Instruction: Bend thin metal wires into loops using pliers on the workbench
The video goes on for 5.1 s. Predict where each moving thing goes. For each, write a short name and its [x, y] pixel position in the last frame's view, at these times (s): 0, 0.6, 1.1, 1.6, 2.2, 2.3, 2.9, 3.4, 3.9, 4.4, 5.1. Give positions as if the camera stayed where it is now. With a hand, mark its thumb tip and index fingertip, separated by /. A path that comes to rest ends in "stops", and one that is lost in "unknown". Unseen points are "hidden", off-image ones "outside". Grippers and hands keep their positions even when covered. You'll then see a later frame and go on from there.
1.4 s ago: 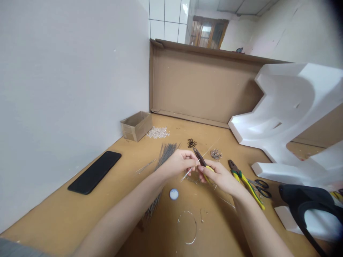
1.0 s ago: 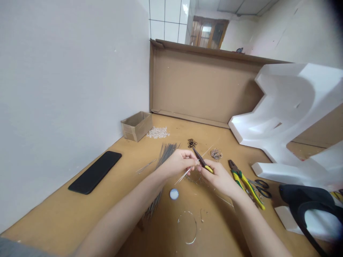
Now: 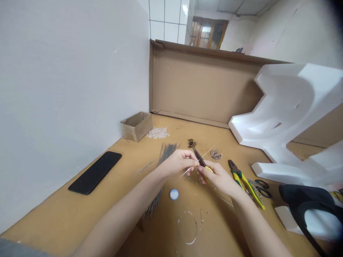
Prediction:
yellow-handled needle-nose pliers: [204, 164] [204, 164] [202, 163] [204, 163] [205, 163] [205, 162] [204, 162] [204, 163] [204, 162] [205, 160] [230, 152]
thin metal wire: [196, 163] [197, 163] [196, 162] [198, 162] [198, 161] [198, 160] [198, 159] [198, 160] [197, 160] [198, 156] [189, 146]
left hand: [198, 163]/[196, 165] [198, 164]/[197, 166] [197, 162]/[196, 164] [198, 161]/[197, 165] [200, 160]/[198, 164] [200, 160]/[199, 165] [199, 160]/[200, 164] [198, 160]/[200, 164] [199, 159]/[199, 163] [198, 158]/[197, 162] [189, 148]/[189, 150]
right hand: [199, 167]/[194, 173] [201, 167]/[198, 174] [197, 163]/[195, 169] [199, 164]/[203, 170] [201, 165]/[200, 170] [202, 165]/[200, 171] [202, 164]/[201, 170] [201, 165]/[200, 171] [201, 163]/[201, 168] [202, 164]/[202, 167] [220, 151]/[218, 154]

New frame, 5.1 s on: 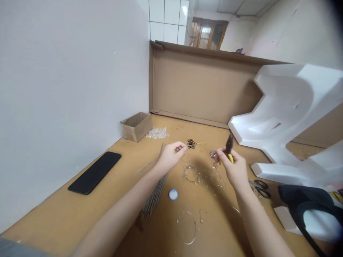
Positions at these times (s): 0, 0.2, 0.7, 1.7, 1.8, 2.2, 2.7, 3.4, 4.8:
yellow-handled needle-nose pliers: [228, 152] [220, 157] [210, 161] [205, 159] [207, 157] [208, 162] [222, 152] [224, 152] [206, 167]
thin metal wire: [188, 146] [190, 153] [194, 153] [197, 161] [198, 160] [196, 159] [203, 163] [206, 164] [193, 159]
left hand: [187, 148]/[188, 151] [190, 155]/[191, 158] [195, 154]/[195, 155] [197, 155]/[198, 157] [195, 154]/[196, 156] [197, 156]/[197, 159] [201, 160]/[203, 163] [204, 165]/[205, 167] [191, 149]/[194, 150]
right hand: [218, 151]/[217, 154] [216, 156]/[212, 154] [205, 162]/[203, 163] [198, 163]/[198, 162] [200, 163]/[198, 157] [199, 161]/[196, 160] [212, 152]/[213, 153] [212, 154]/[215, 152] [202, 163]/[198, 158]

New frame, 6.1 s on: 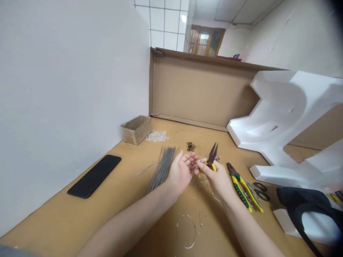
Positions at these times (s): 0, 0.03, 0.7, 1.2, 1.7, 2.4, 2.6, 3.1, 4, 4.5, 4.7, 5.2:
yellow-handled needle-nose pliers: [211, 161] [211, 161] [206, 163] [204, 164] [203, 165] [205, 163] [204, 164] stops
left hand: [183, 150]/[193, 154] [182, 151]/[193, 154] [200, 157]/[200, 159] [199, 162]/[199, 164] [201, 161]/[200, 164] [200, 164]/[196, 166] [201, 166]/[197, 169] [200, 167]/[200, 168] [197, 169]/[201, 169] stops
right hand: [198, 164]/[198, 166] [198, 165]/[198, 166] [195, 166]/[196, 169] [196, 166]/[196, 172] [197, 167]/[195, 171] [201, 167]/[195, 170] [200, 169]/[194, 173] [200, 168]/[195, 175] [200, 169]/[195, 177] stops

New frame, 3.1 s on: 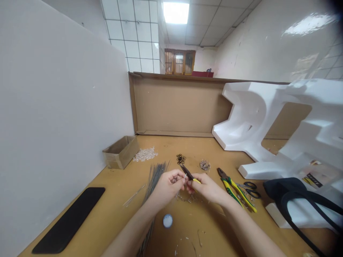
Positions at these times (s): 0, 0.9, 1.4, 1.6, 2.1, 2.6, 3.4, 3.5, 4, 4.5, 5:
right hand: [188, 181]/[184, 189] [187, 182]/[185, 191] [188, 181]/[187, 191] [189, 181]/[188, 191] [189, 181]/[187, 191] [187, 180]/[185, 190] [187, 181]/[188, 189] [187, 181]/[187, 188] [189, 179]/[191, 184] [189, 180]/[192, 186] [188, 182]/[187, 187]

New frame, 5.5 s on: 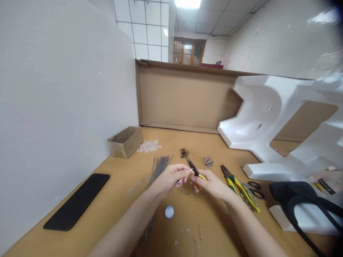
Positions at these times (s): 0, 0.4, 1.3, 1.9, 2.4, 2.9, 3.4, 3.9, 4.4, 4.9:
right hand: [192, 178]/[188, 183] [192, 175]/[190, 182] [192, 174]/[191, 181] [194, 175]/[193, 183] [197, 174]/[199, 181] [199, 174]/[200, 176] [194, 176]/[191, 183] [198, 175]/[197, 178] stops

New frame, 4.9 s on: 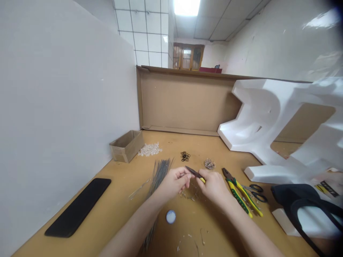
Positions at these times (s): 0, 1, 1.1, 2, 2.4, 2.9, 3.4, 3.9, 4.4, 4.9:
thin metal wire: [191, 176] [190, 175] [190, 176] [190, 178] [179, 174] [178, 163] [181, 165] [185, 168] [189, 174] [191, 179]
left hand: [192, 176]/[192, 181] [190, 174]/[192, 179] [191, 175]/[192, 180] [191, 177]/[194, 182] [180, 163]/[183, 164] [178, 163]/[181, 162] [181, 164]/[184, 164] [185, 167]/[187, 169] [190, 175]/[191, 180] [192, 178]/[191, 184]
right hand: [198, 177]/[199, 182] [194, 178]/[192, 186] [194, 178]/[192, 186] [195, 182]/[193, 190] [194, 175]/[192, 174] [187, 182]/[184, 182] [188, 181]/[184, 181] [196, 176]/[192, 176] [198, 182]/[191, 186] [197, 185]/[190, 189]

